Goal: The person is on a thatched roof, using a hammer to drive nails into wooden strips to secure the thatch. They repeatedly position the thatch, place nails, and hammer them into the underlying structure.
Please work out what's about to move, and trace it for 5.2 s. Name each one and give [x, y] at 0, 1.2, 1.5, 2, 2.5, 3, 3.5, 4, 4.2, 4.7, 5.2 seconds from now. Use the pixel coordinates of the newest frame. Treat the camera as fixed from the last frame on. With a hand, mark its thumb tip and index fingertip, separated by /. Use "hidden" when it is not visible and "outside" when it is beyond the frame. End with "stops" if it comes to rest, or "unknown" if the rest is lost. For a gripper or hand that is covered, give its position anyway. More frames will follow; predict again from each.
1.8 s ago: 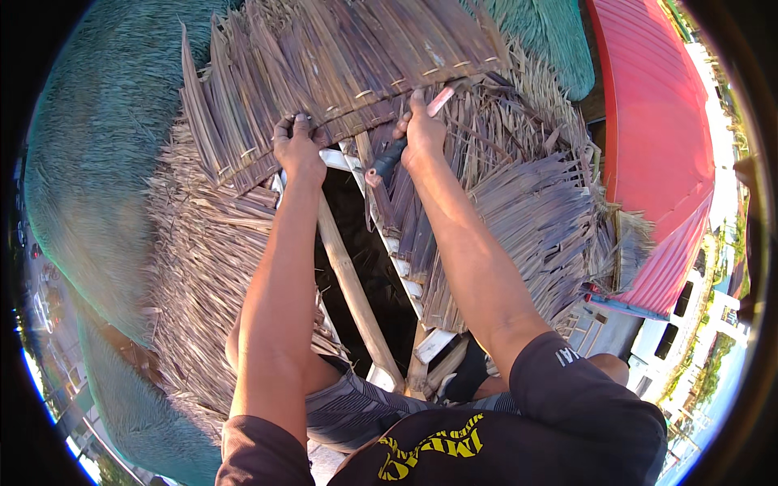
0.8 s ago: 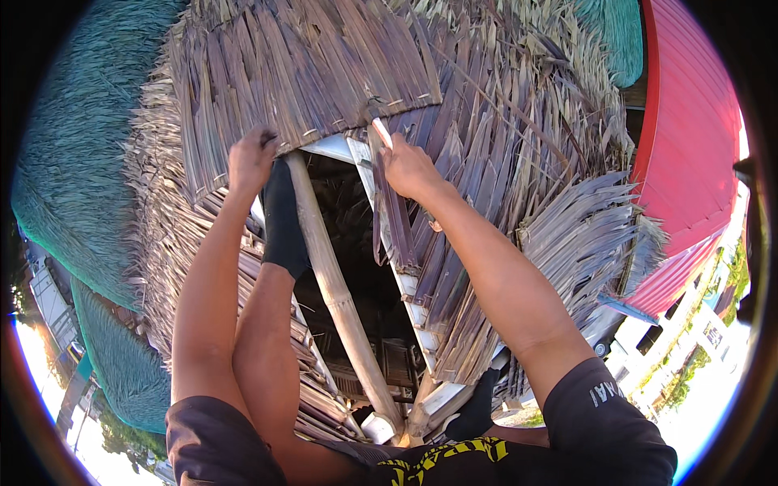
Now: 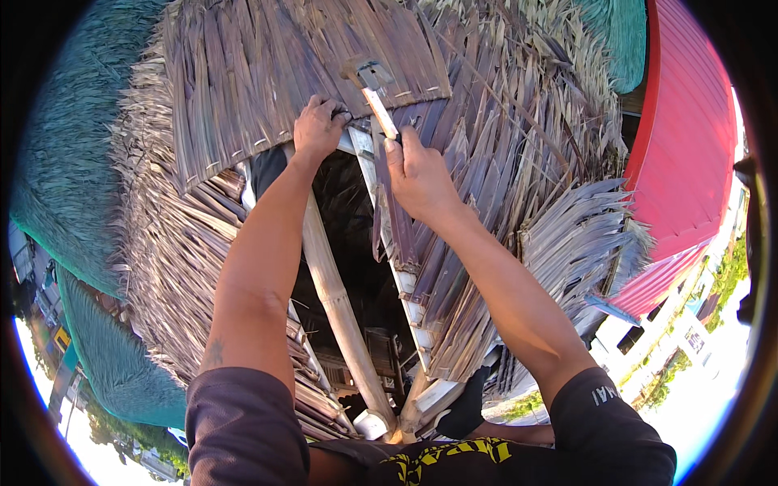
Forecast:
claw hammer with black grip: [387, 124] [431, 151] [488, 251] [434, 331] [485, 402] [427, 306] [351, 209] [276, 173] [244, 172] [224, 171] [260, 168]
stitched palm thatch panel: [298, 73] [283, 52] [158, 198] stops
left hand: [344, 118]/[339, 110] [321, 119]/[330, 102] [442, 266]/[453, 227] [407, 400]/[365, 366] outside [154, 278]/[153, 258] [222, 181]/[218, 171] [246, 159]/[241, 152] [247, 157]/[241, 151] [236, 168]/[230, 155] [240, 173]/[235, 156]
right hand: [387, 142]/[401, 151] [422, 130]/[413, 159] [507, 209]/[487, 238] [511, 305]/[467, 348] [532, 382]/[455, 423] [413, 285]/[400, 299] [354, 228]/[365, 237] [289, 197]/[306, 187] [258, 191]/[277, 180] [243, 196]/[260, 181] [266, 185]/[288, 184]

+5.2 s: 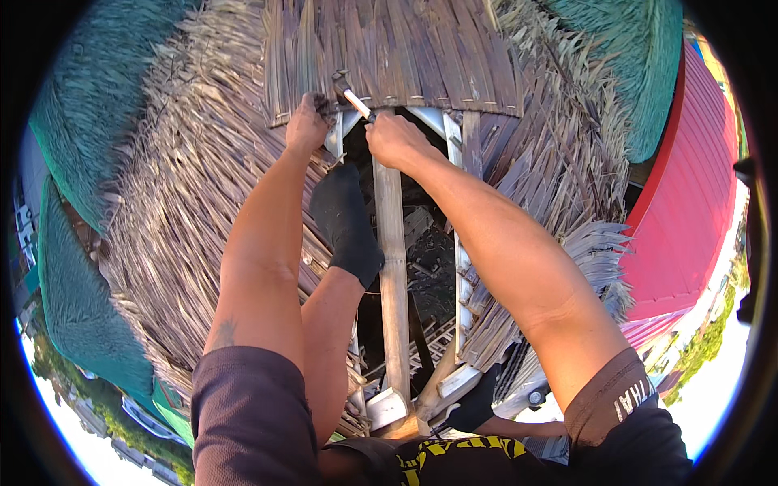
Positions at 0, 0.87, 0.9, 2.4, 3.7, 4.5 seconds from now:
claw hammer with black grip: [367, 113] [514, 285] [513, 285] [448, 130] [538, 346] [531, 317]
stitched palm thatch panel: [596, 261] [596, 261] [596, 261] [596, 261] [596, 261] [573, 292]
left hand: [318, 119]/[317, 102] [510, 286]/[511, 275] [507, 287]/[508, 277] [390, 97]/[396, 80] [527, 357]/[534, 348] [488, 339]/[493, 332]
right hand: [369, 129]/[386, 138] [531, 259]/[518, 270] [531, 259]/[518, 270] [449, 138]/[460, 147] [553, 337]/[539, 328] [521, 324]/[528, 325]

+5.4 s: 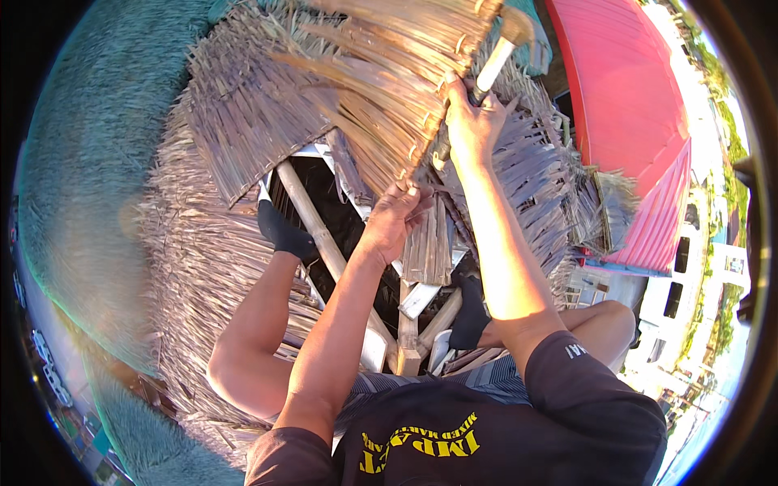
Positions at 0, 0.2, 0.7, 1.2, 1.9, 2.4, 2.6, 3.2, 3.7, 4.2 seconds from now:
claw hammer with black grip: [485, 80] [409, 94] [371, 169] [350, 155] [338, 142] [333, 145] [332, 141] [339, 150] [334, 159] [311, 162]
stitched palm thatch panel: [395, 73] [337, 78] [277, 126] [279, 138] stops
left hand: [413, 189]/[414, 186] [319, 145]/[322, 140] [259, 177]/[259, 176] [268, 185]/[269, 184] [319, 150]/[315, 147] [319, 152]/[317, 148] [315, 154]/[314, 146] [307, 153]/[305, 142] [320, 171]/[320, 162] [307, 174]/[303, 163]
right hand: [450, 77]/[448, 88] [379, 80]/[379, 95] [361, 168]/[366, 180] [348, 160]/[359, 163] [339, 152]/[349, 155] [332, 155]/[340, 155] [333, 151]/[342, 150] [332, 149]/[332, 161] [327, 148]/[314, 155] [303, 152]/[303, 156]

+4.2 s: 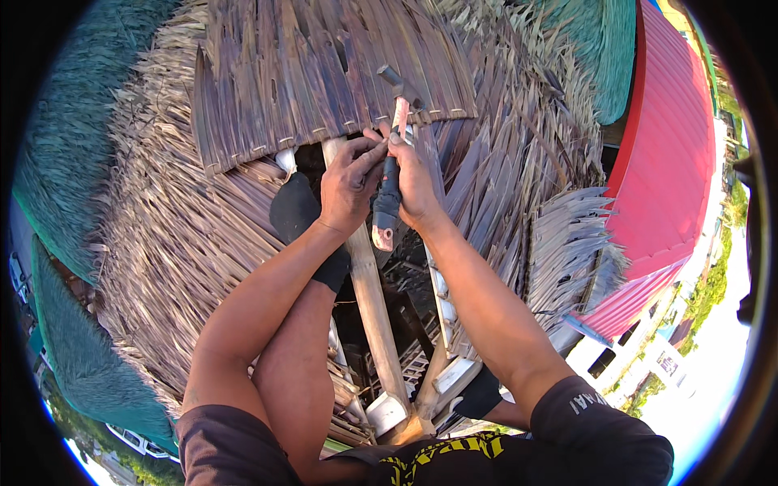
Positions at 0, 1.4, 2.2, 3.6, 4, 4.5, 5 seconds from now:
claw hammer with black grip: [394, 152] [306, 154] [321, 147] outside outside outside [530, 307]
left hand: [381, 169]/[384, 150] [288, 149]/[282, 141] [272, 150]/[278, 131] [351, 466]/[341, 455] outside outside [508, 348]/[503, 343]
right hand: [393, 134]/[378, 129] [316, 178]/[335, 172] [328, 165]/[347, 160] outside outside outside [520, 306]/[516, 305]

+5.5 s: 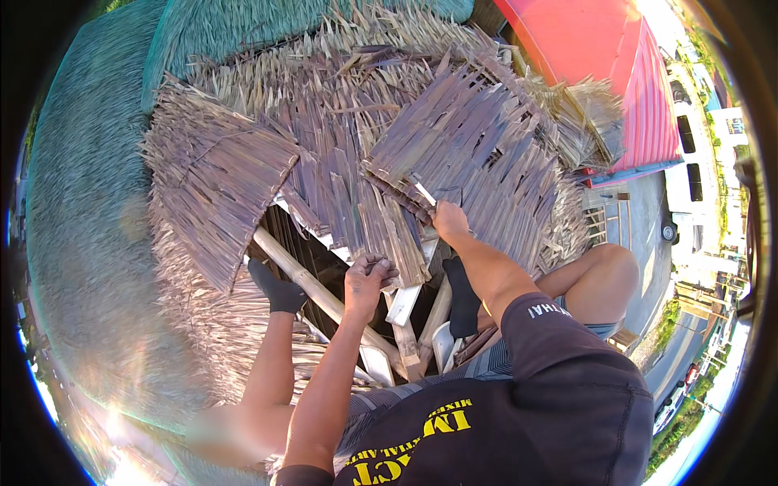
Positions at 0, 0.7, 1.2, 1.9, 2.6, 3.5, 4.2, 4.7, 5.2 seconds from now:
claw hammer with black grip: [430, 200] [372, 68] [304, 199] [305, 196] [287, 196] [293, 194] [287, 220] [277, 245] [253, 259]
stitched palm thatch panel: [468, 152] [277, 106] [224, 192] [243, 201] [245, 205] [235, 205] [217, 224] stops
left hand: [384, 261]/[383, 258] [312, 218]/[306, 214] [229, 233]/[228, 234] [260, 244]/[259, 244] [284, 204]/[280, 203] [275, 212]/[267, 206] [268, 238]/[263, 229] [246, 265]/[243, 262] [256, 263]/[252, 260]
right hand: [431, 215]/[440, 212] [330, 57]/[335, 80] [289, 186]/[294, 197] [305, 202]/[315, 197] [288, 204]/[299, 200] [286, 191]/[290, 204] [282, 210]/[278, 222] [272, 251]/[288, 251] [257, 262]/[264, 254]

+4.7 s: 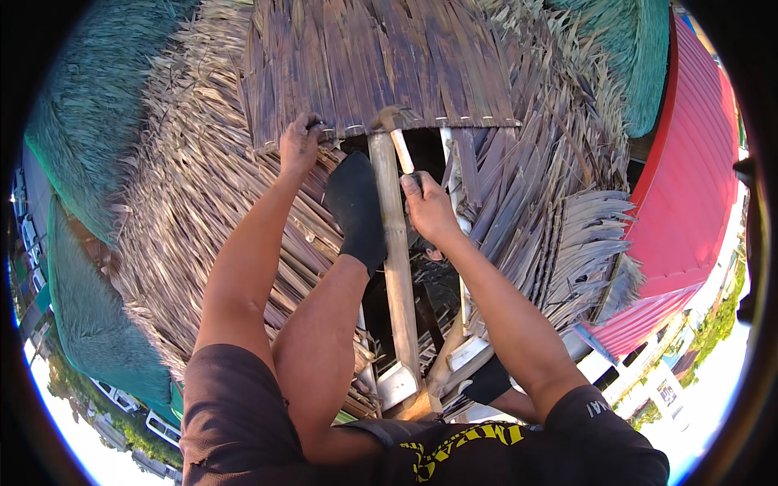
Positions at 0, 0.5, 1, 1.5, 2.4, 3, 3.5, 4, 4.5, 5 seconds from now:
claw hammer with black grip: [408, 170] [363, 152] [366, 146] [393, 132] [440, 157] [405, 148] [406, 130] [554, 192] [646, 327] [614, 392]
left hand: [319, 131]/[317, 122] [329, 136]/[325, 128] [319, 131]/[322, 119] [325, 131]/[325, 117] [368, 121]/[365, 112] [371, 129]/[367, 121] [354, 123]/[360, 101] [361, 147]/[371, 129] [566, 287]/[575, 258] [513, 347]/[538, 289]
right hand: [402, 174]/[409, 187] [367, 165]/[382, 163] [366, 151]/[381, 150] [385, 122]/[383, 145] [428, 153]/[426, 163] [406, 165]/[419, 164] [409, 155]/[421, 154] [548, 206]/[554, 209] [632, 341]/[643, 332] [596, 408]/[619, 374]

